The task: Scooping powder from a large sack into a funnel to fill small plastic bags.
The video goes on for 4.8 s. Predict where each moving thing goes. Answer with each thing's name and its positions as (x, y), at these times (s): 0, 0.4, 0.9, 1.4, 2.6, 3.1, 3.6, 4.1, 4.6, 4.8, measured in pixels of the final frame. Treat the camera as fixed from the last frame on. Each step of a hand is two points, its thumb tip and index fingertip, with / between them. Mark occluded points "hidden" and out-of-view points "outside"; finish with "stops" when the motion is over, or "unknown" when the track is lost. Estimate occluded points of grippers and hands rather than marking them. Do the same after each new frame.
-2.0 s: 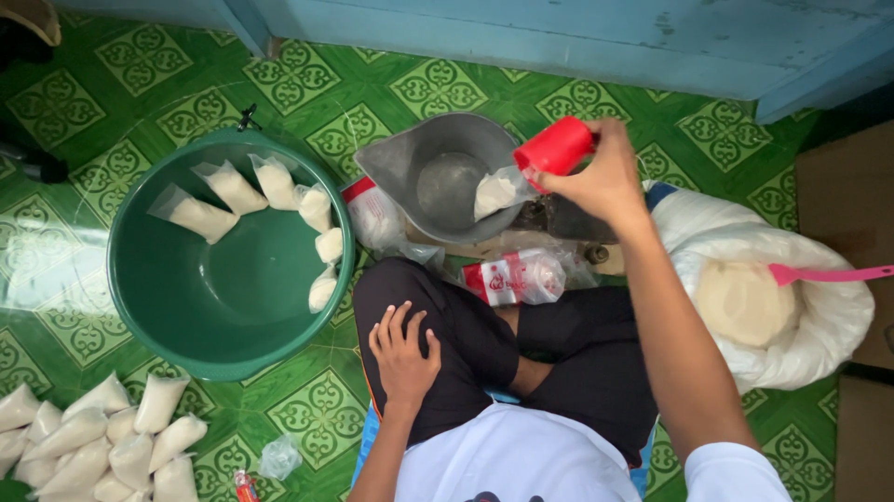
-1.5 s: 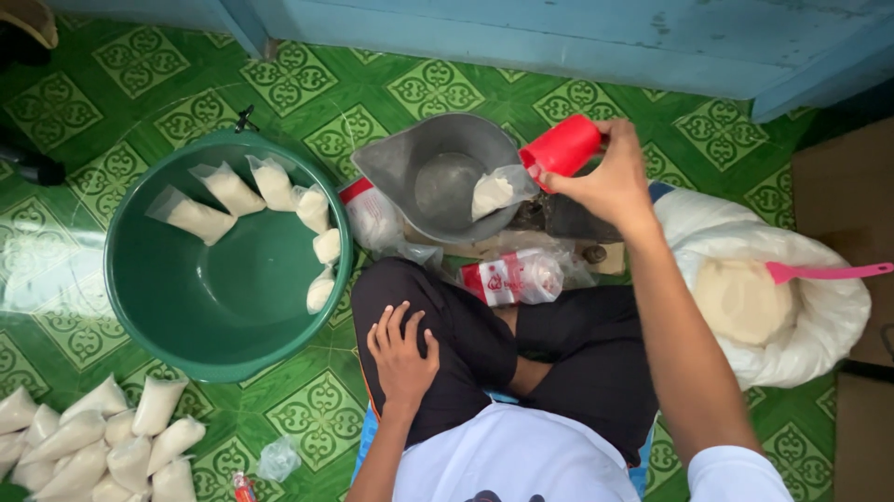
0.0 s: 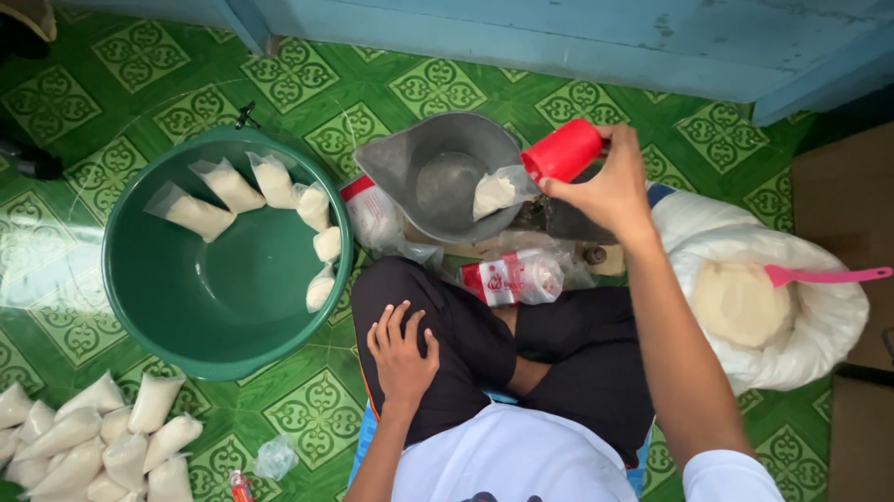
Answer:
red plastic cup: (563, 152) (542, 156) (539, 157) (550, 156) (538, 160) (569, 162) (665, 273) (805, 355) (754, 328) (752, 306)
right hand: (547, 185)/(597, 135) (530, 195)/(569, 137) (527, 196)/(565, 136) (538, 191)/(582, 140) (526, 200)/(564, 141) (562, 183)/(603, 150) (699, 283)/(703, 271) (789, 352)/(861, 351) (795, 345)/(817, 331) (802, 367)/(839, 361)

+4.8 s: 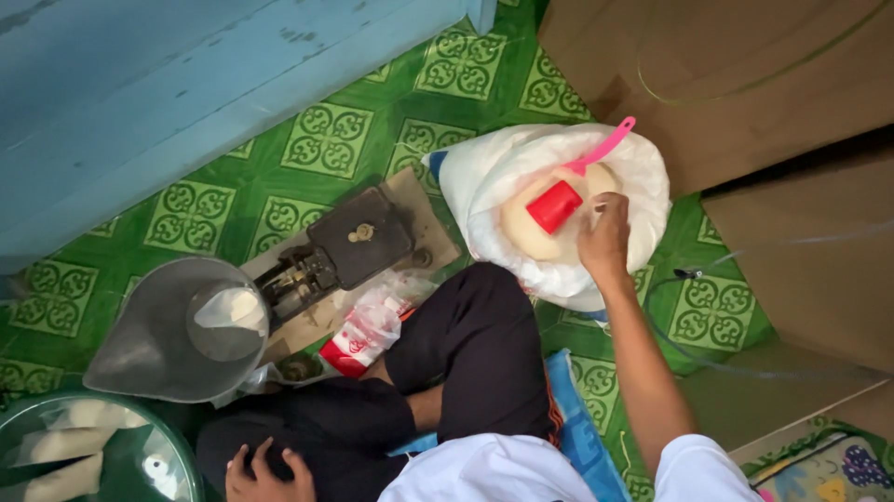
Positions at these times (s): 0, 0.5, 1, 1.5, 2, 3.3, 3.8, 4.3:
small clear plastic bag of powder: (235, 311) (235, 311) (232, 288) (222, 302) (247, 284) (245, 276) (249, 277) (248, 299)
left hand: (287, 453)/(271, 445) (274, 421)/(255, 408) (212, 309)/(173, 301) (188, 317)/(170, 305) (203, 308)/(188, 288) (226, 305)/(179, 288) (213, 295)/(171, 275) (169, 350)/(116, 331)
right hand: (584, 223)/(601, 198) (461, 277)/(472, 242) (246, 281)/(282, 279) (203, 299)/(229, 292) (248, 281)/(274, 279) (219, 259)/(213, 258) (250, 305)/(246, 292) (310, 309)/(285, 265)

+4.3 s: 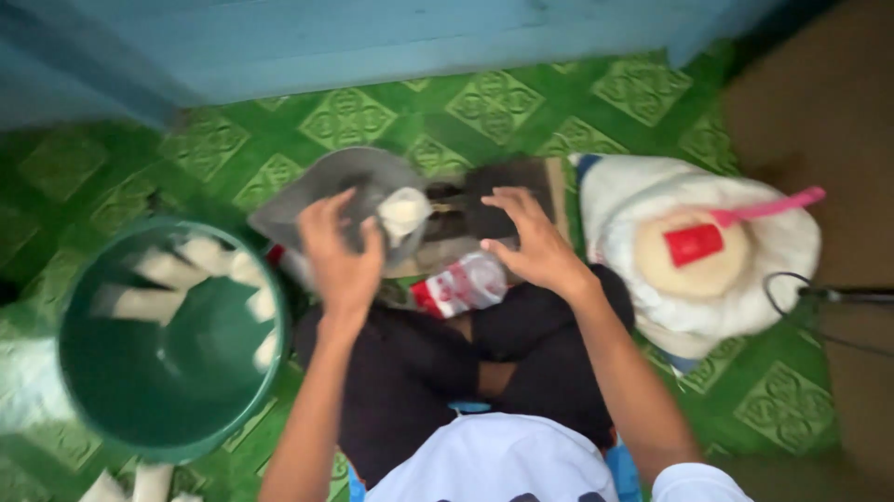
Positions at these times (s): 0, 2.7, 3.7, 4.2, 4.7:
red plastic cup: (693, 244) (741, 276) (467, 166) (417, 160) (417, 154)
left hand: (371, 227)/(351, 192) (398, 384)/(381, 363) (442, 337)/(438, 328) stops
right hand: (486, 248)/(486, 201) (783, 285)/(764, 289) (459, 182)/(493, 146) (397, 186)/(431, 135) (401, 192)/(426, 131)

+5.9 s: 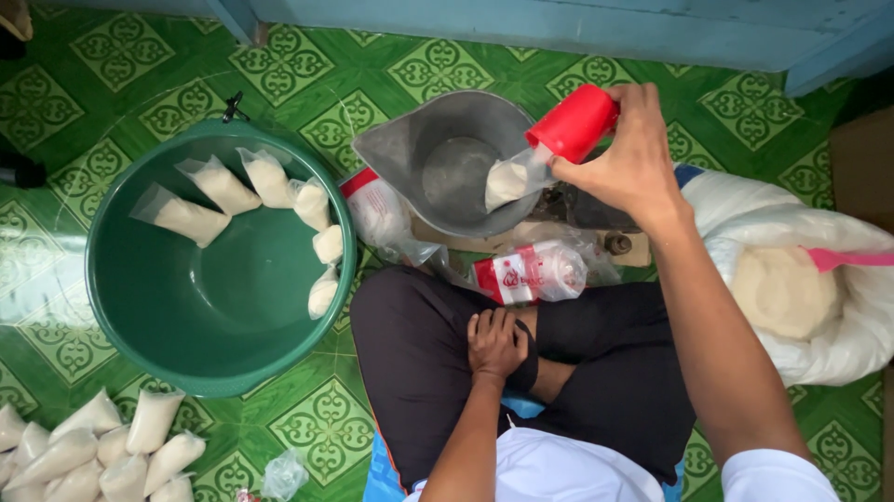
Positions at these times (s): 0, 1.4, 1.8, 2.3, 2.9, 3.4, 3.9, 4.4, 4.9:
right hand: (558, 156)/(608, 95) (551, 162)/(596, 98) (545, 163)/(592, 100) (538, 163)/(590, 100) (553, 151)/(607, 91) (552, 160)/(599, 95) (552, 163)/(597, 95) (558, 159)/(609, 90) (559, 150)/(616, 95)

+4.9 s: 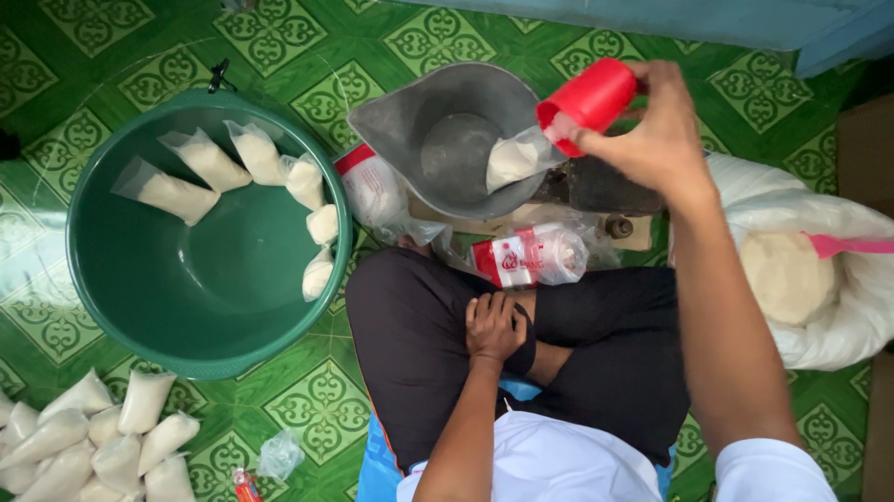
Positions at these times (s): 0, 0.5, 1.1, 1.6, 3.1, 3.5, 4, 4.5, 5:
red plastic cup: (587, 105) (585, 101) (573, 106) (579, 108) (828, 292) (794, 309) (811, 293) stops
left hand: (512, 312)/(508, 301) (513, 310)/(508, 298) (512, 312)/(507, 300) (510, 312)/(507, 298) (509, 326)/(503, 321) (511, 322)/(503, 318) (515, 319)/(503, 316) (531, 278)/(535, 268) (507, 157)/(480, 131)
right hand: (567, 129)/(630, 72) (568, 140)/(623, 67) (559, 146)/(609, 69) (564, 138)/(622, 80) (813, 303)/(881, 292) (797, 330)/(845, 311) (795, 344)/(883, 336) (649, 253)/(668, 224) (546, 161)/(553, 135)

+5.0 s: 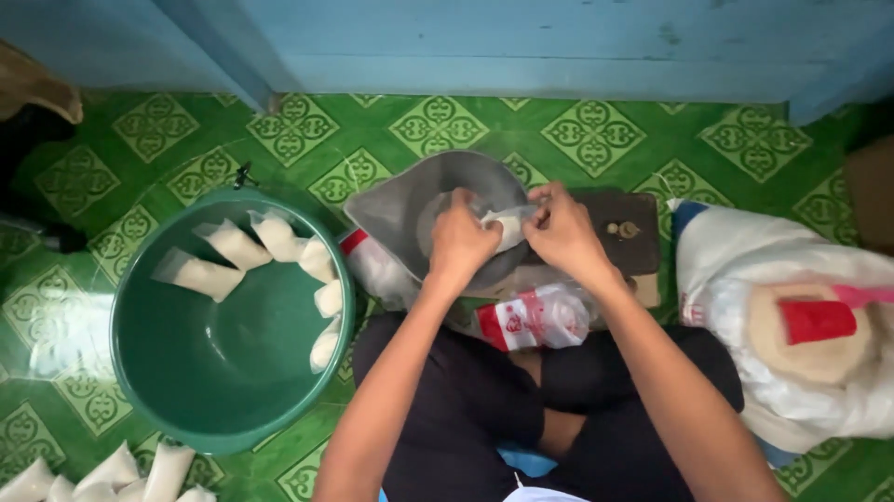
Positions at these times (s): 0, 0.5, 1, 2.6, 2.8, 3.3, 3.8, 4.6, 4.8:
red plastic cup: (817, 321) (817, 321) (817, 321) (817, 321) (817, 321) (836, 345) outside (867, 371) (878, 378)
small clear plastic bag of powder: (507, 226) (491, 227) (513, 221) (521, 237) stops
left hand: (494, 224)/(471, 202) (472, 221)/(460, 198) (513, 227)/(492, 198) unknown
right hand: (529, 225)/(535, 202) (515, 221)/(517, 196) (531, 223)/(543, 194) (663, 304)/(682, 279) (731, 327)/(755, 308) (805, 365)/(886, 349) (878, 375)/outside outside outside

